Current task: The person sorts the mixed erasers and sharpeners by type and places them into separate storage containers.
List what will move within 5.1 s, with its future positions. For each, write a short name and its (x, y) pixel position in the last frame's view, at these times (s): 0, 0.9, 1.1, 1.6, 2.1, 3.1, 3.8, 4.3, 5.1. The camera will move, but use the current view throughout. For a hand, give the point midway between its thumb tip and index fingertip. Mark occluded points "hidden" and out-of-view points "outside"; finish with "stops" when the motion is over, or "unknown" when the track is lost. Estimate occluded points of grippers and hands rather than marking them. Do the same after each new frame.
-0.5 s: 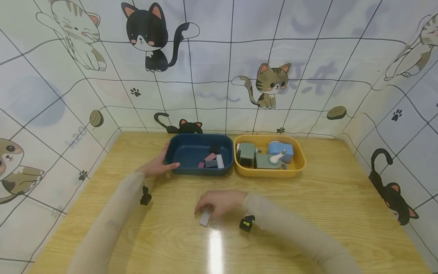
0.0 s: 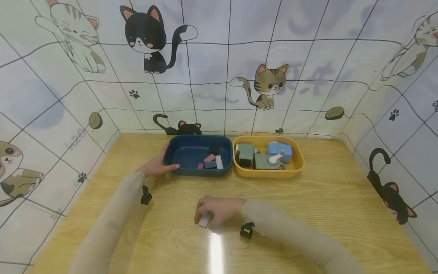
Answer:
light gray rectangular eraser: (205, 219) (205, 219) (205, 219) (205, 220) (205, 219) (202, 208) (202, 195) (202, 184) (201, 176)
right hand: (206, 226) (205, 225) (205, 226) (205, 226) (205, 226) (200, 213) (201, 200) (200, 189) (200, 182)

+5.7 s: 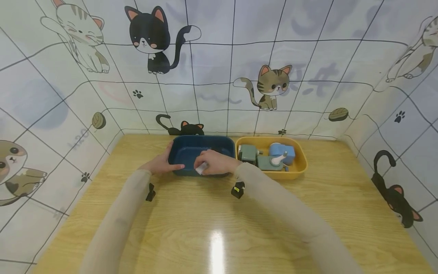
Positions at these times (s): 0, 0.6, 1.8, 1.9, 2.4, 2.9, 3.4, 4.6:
light gray rectangular eraser: (203, 167) (202, 158) (199, 147) (199, 146) (203, 154) stops
right hand: (201, 171) (201, 161) (199, 149) (199, 148) (201, 149) (200, 149) (204, 153) (228, 171)

